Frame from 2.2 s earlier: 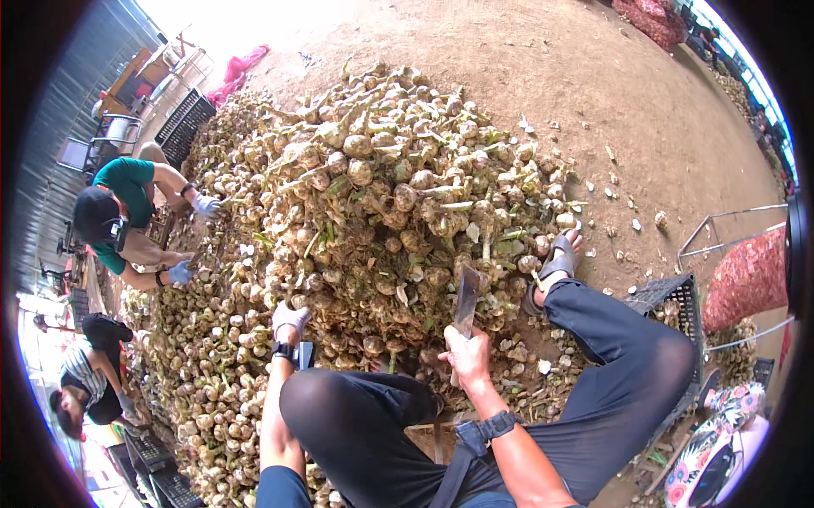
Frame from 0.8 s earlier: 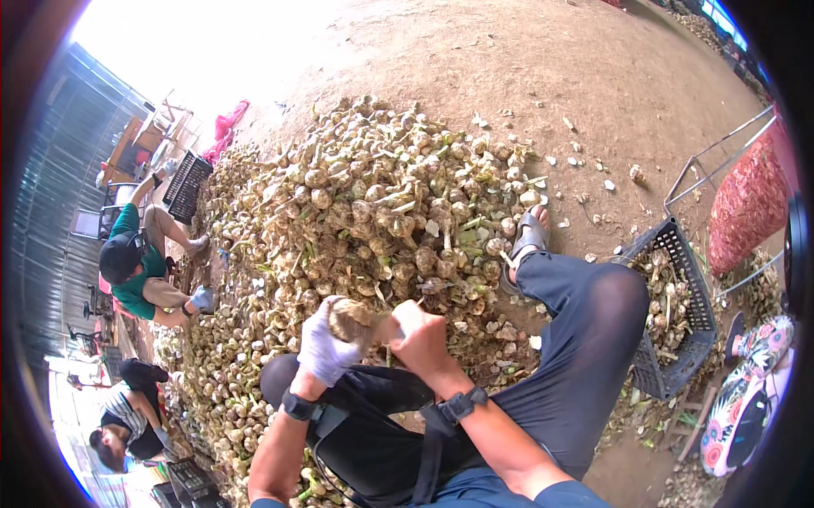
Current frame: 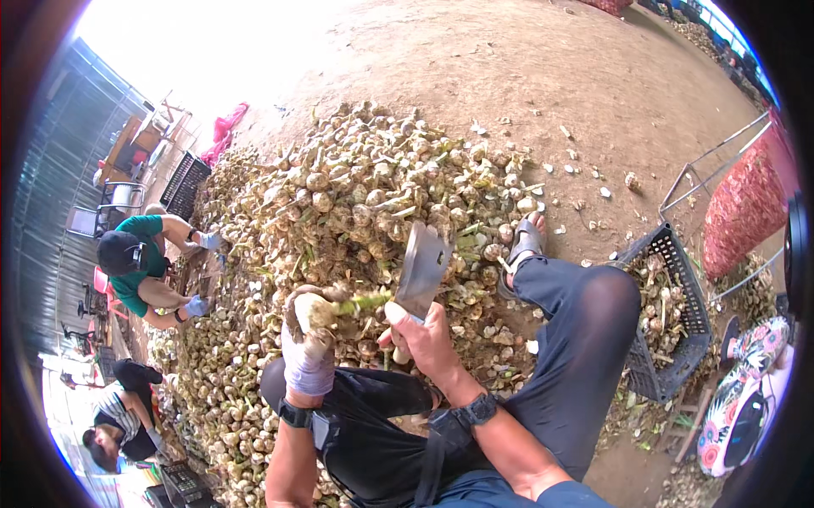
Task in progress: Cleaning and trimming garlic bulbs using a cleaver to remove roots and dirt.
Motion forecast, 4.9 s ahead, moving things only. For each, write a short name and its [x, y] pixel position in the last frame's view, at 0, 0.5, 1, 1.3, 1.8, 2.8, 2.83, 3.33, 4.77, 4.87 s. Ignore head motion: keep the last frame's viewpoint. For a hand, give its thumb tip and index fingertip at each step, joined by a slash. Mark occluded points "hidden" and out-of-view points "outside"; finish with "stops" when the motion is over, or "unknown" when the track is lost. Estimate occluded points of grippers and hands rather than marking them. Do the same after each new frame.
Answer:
steel cleaver with wooden handle: [420, 282] [386, 317] [432, 297] [435, 299] [424, 292] [366, 345] [366, 345] [438, 281] [426, 292] [441, 288]
garlic bulb with green stalk: [313, 312] [280, 301] hidden hidden hidden hidden hidden hidden hidden hidden
garlic bulb: hidden hidden hidden hidden [298, 300] [345, 320] [346, 321] [360, 328] [174, 386] hidden
left hand: [327, 331]/[318, 288] [257, 323]/[273, 291] [251, 364]/[248, 355] [323, 327]/[307, 324] [295, 310]/[285, 299] [367, 345]/[344, 306] [369, 345]/[346, 306] [381, 343]/[364, 305] [165, 386]/[170, 358] [181, 400]/[189, 380]
right hand: [391, 311]/[389, 325] [385, 343]/[390, 350] [423, 317]/[424, 329] [421, 318]/[421, 330] [406, 315]/[408, 327] [379, 337]/[390, 334] [381, 335]/[391, 333] [435, 305]/[433, 310] [415, 318]/[416, 326] [425, 311]/[426, 322]

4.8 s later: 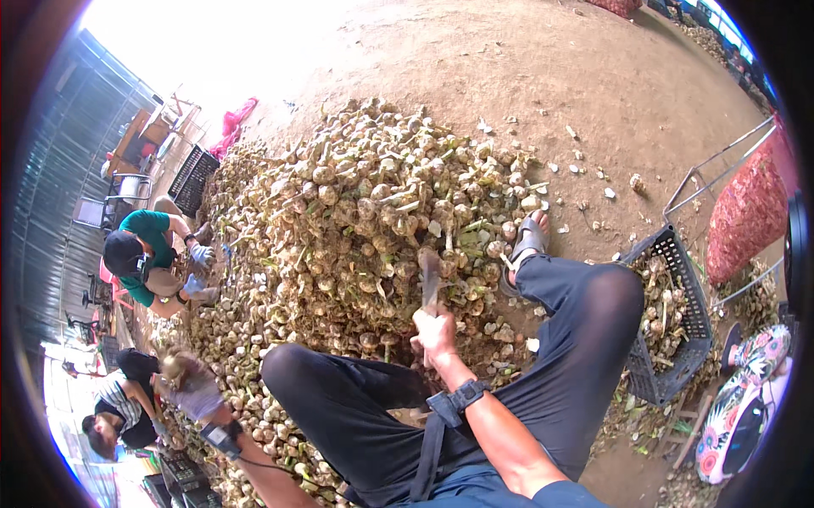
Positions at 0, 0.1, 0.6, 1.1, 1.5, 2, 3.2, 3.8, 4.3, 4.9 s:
steel cleaver with wooden handle: [430, 286] [445, 282] [445, 287] [445, 283] [430, 270] [350, 334] [425, 268] [390, 295] [438, 285] [448, 292]
garlic bulb: hidden hidden hidden [346, 331] [266, 273] [340, 304] [351, 307] [344, 298] [171, 356] hidden
left hand: [168, 369]/[175, 342] [183, 384]/[192, 365] [372, 348]/[358, 341] [352, 335]/[335, 326] [269, 281]/[274, 264] [360, 326]/[337, 282] [380, 323]/[350, 279] [351, 300]/[357, 298] [165, 371]/[168, 343] [301, 298]/[287, 290]
right hand: [419, 311]/[420, 319] [428, 304]/[429, 315] [431, 307]/[430, 315] [419, 306]/[419, 314] [410, 297]/[411, 309] [380, 341]/[387, 320] [398, 300]/[392, 294] [390, 312]/[400, 313] [421, 311]/[421, 320] [429, 313]/[432, 323]

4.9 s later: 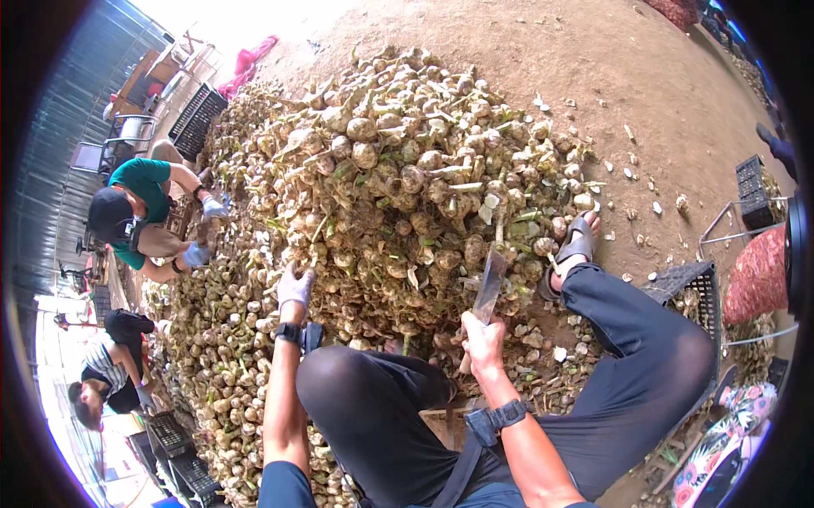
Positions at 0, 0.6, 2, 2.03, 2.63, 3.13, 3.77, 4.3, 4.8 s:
steel cleaver with wooden handle: [488, 292] [479, 282] [411, 357] [412, 354] [477, 284] [435, 361] [500, 275] [517, 283] [455, 319]
garlic bulb: hidden [330, 259] [401, 328] [402, 328] [424, 335] [409, 326] [427, 336] [430, 340] [392, 336]
left hand: [308, 272]/[291, 261] [310, 283]/[312, 266] [428, 366]/[403, 307] [429, 366]/[405, 309] [452, 360]/[431, 300] [433, 371]/[433, 317] [441, 363]/[441, 318] [456, 364]/[445, 306] [420, 334]/[414, 316]
right hand: [464, 314]/[465, 324] [450, 308]/[449, 314] [430, 351]/[443, 339] [430, 347]/[444, 336] [436, 338]/[431, 329] [454, 354]/[469, 341] [477, 304]/[481, 313] [467, 324]/[457, 313] [445, 334]/[456, 332]

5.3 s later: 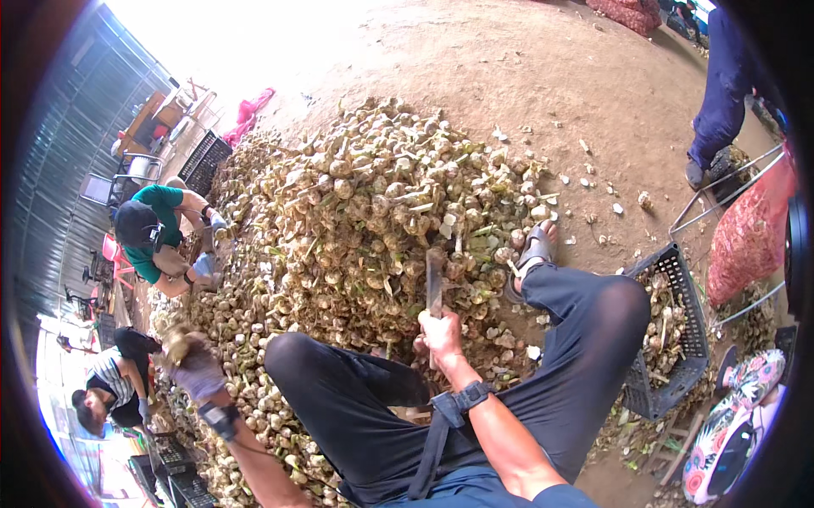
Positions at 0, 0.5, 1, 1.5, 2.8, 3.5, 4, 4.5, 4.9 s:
steel cleaver with wooden handle: [435, 288] [437, 290] [450, 291] [444, 279] [390, 322] [452, 276] [415, 304] [444, 283] [455, 280]
garlic bulb: hidden hidden [331, 282] [307, 258] [381, 299] [370, 285] [365, 305] [192, 355] hidden
left hand: [167, 350]/[177, 325] [314, 299]/[307, 289] [342, 285]/[329, 279] [309, 268]/[299, 249] [399, 334]/[386, 293] [375, 297]/[359, 252] [380, 307]/[382, 296] [176, 371]/[169, 332] [242, 276]/[238, 258]
right hand: [424, 311]/[423, 318] [430, 309]/[430, 318] [433, 310]/[433, 320] [425, 300]/[425, 311] [414, 309]/[421, 304] [425, 293]/[413, 291] [412, 308]/[418, 304] [433, 306]/[433, 312] [437, 303]/[437, 312]

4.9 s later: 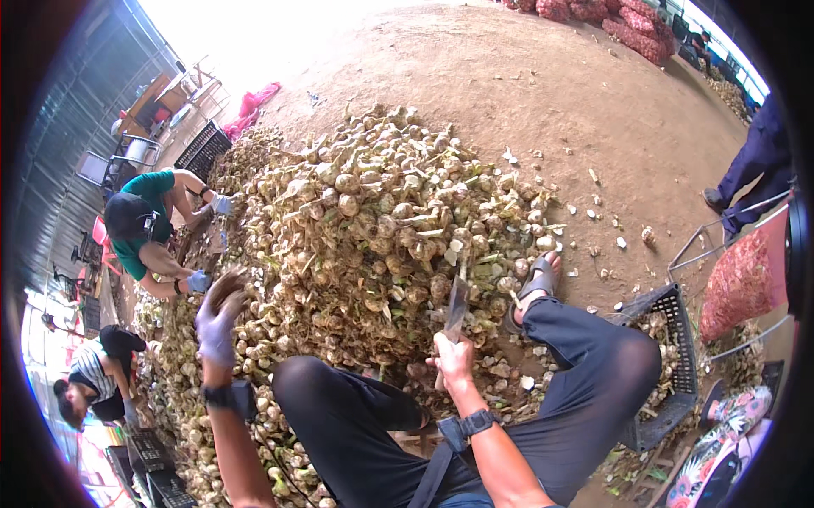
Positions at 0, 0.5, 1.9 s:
steel cleaver with wooden handle: [457, 310] [451, 317] [386, 355]
garlic bulb: hidden [318, 186] [379, 330]
left hand: [235, 296]/[231, 275] [322, 205]/[325, 189] [382, 356]/[378, 316]
right hand: [437, 333]/[436, 342] [433, 335]/[433, 344] [412, 351]/[420, 349]

